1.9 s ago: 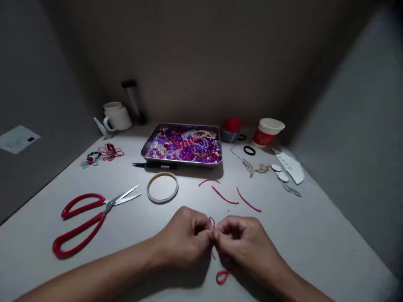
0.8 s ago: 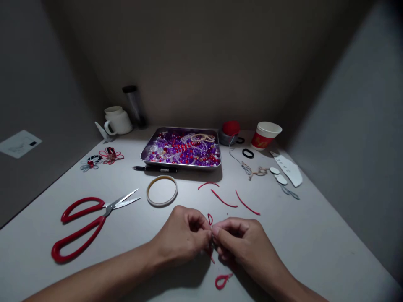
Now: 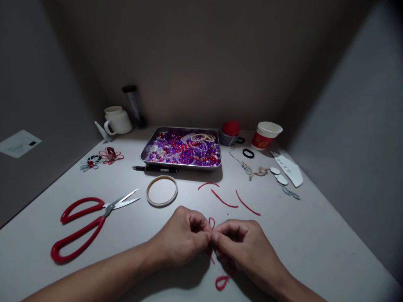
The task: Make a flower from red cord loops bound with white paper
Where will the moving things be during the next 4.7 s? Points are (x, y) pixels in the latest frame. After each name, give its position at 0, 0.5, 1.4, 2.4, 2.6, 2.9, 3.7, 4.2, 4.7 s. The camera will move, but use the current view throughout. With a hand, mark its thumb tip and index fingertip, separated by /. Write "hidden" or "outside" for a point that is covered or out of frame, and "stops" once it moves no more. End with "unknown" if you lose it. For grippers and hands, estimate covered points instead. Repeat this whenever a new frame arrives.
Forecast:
left hand: (210, 238)/(210, 246) (212, 235)/(210, 240) (212, 233)/(211, 241) (208, 237)/(209, 245) (208, 235)/(208, 243) (211, 232)/(209, 238) (212, 232)/(209, 237) (210, 230)/(209, 235) (208, 232)/(210, 240)
right hand: (213, 236)/(212, 247) (215, 235)/(214, 246) (210, 228)/(208, 240) (211, 231)/(207, 242) (212, 233)/(209, 245) (214, 232)/(211, 243) (212, 231)/(204, 233) stops

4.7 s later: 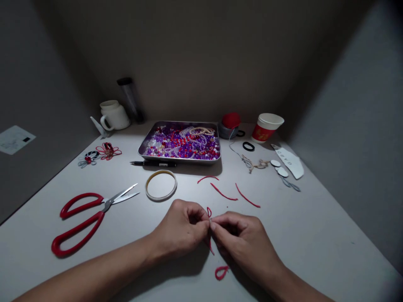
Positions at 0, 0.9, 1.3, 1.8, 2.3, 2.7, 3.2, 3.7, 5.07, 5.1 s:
red cord loop with white paper tape: (209, 215) (210, 212) (209, 211) (211, 209) (220, 211) (218, 213) (217, 213) (209, 215) (211, 213) (211, 212)
left hand: (207, 225)/(209, 232) (204, 220)/(205, 223) (202, 220)/(205, 221) (208, 218)/(205, 220) (212, 220)/(211, 221) (215, 224)/(212, 225) (214, 218)/(211, 214) (218, 221)/(209, 218) (217, 214)/(210, 210) (216, 213)/(210, 207)
right hand: (211, 224)/(204, 226) (213, 222)/(210, 225) (218, 216)/(217, 221) (220, 216)/(217, 197) (219, 214)/(226, 202) (216, 216)/(224, 203) (215, 216)/(223, 203) (211, 220)/(215, 201) (212, 221)/(221, 204) (212, 220)/(222, 204)

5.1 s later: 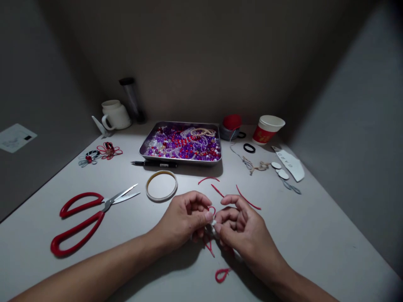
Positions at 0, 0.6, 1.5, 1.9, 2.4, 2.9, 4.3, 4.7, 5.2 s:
red cord loop with white paper tape: (212, 214) (209, 217) (210, 217) (212, 218) (213, 217) (211, 220) (214, 218) (212, 215) (201, 202)
left hand: (217, 215)/(211, 209) (208, 228)/(211, 240) (208, 224)/(205, 236) (206, 227)/(209, 240) (206, 226)/(212, 240) (203, 227)/(207, 243) (204, 223)/(205, 233) (201, 218)/(202, 225) (195, 207)/(195, 214)
right hand: (213, 222)/(223, 205) (212, 224)/(220, 205) (212, 223)/(221, 208) (213, 226)/(219, 211) (213, 225)/(220, 211) (214, 228)/(219, 214) (217, 223)/(225, 211) (217, 218)/(220, 206) (242, 205)/(245, 197)

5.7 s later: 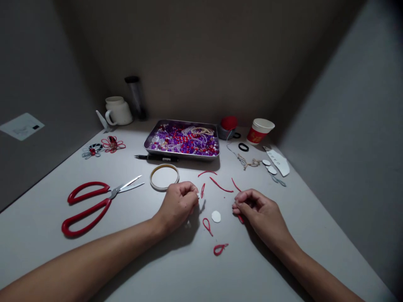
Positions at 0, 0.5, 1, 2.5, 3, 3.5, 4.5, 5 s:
red cord loop with white paper tape: (202, 191) (202, 194) (206, 196) (216, 227) (234, 207) (233, 212) (223, 226) (221, 227)
red cord loop: (241, 217) (278, 231) stops
left hand: (196, 197)/(197, 204) (196, 198)/(197, 204) (199, 201)/(199, 206) (210, 222)/(210, 229) unknown
right hand: (234, 201)/(240, 202) (277, 213)/(278, 214) (274, 202)/(270, 196) (223, 223)/(219, 231) (237, 205)/(234, 207) (235, 210)/(233, 213) (224, 228)/(217, 224) (228, 230)/(218, 231)

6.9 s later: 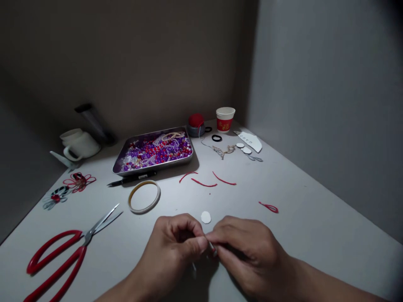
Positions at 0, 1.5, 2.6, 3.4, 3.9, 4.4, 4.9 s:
red cord loop with white paper tape: (210, 243) (210, 235) (217, 244) (211, 227) (231, 208) (248, 177) (239, 183)
left hand: (211, 240)/(203, 247) (204, 239)/(200, 243) (206, 248)/(206, 239) (204, 229)/(202, 242) (197, 223)/(200, 218) (180, 211)/(182, 210) (182, 213)/(186, 213)
right hand: (219, 245)/(204, 247) (214, 251)/(203, 219) (219, 247)/(209, 253) (210, 226)/(208, 229) (229, 202)/(226, 208) (249, 173)/(246, 174) (240, 177)/(262, 177)

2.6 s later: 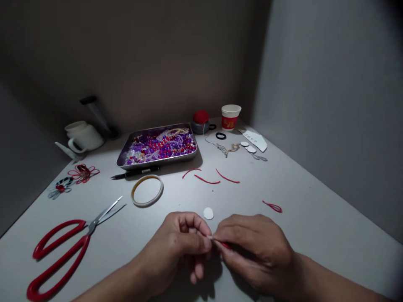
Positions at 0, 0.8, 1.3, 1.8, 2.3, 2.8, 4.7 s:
red cord loop with white paper tape: (219, 242) (213, 224) (234, 207) (252, 177) (243, 183) (250, 193) (250, 193)
short red cord piece: (227, 178) (227, 178) (227, 178) (227, 178) (227, 178) (227, 178) (201, 209)
left hand: (209, 244)/(209, 236) (208, 225)/(205, 239) (200, 220)/(203, 215) (183, 207)/(186, 206) (186, 209)/(189, 209) (188, 211)/(192, 210) (199, 212)/(198, 222)
right hand: (222, 245)/(212, 250) (213, 223)/(211, 226) (233, 201)/(229, 207) (254, 172)/(251, 173) (245, 176)/(268, 177) (241, 170)/(242, 173) (197, 208)/(194, 216)

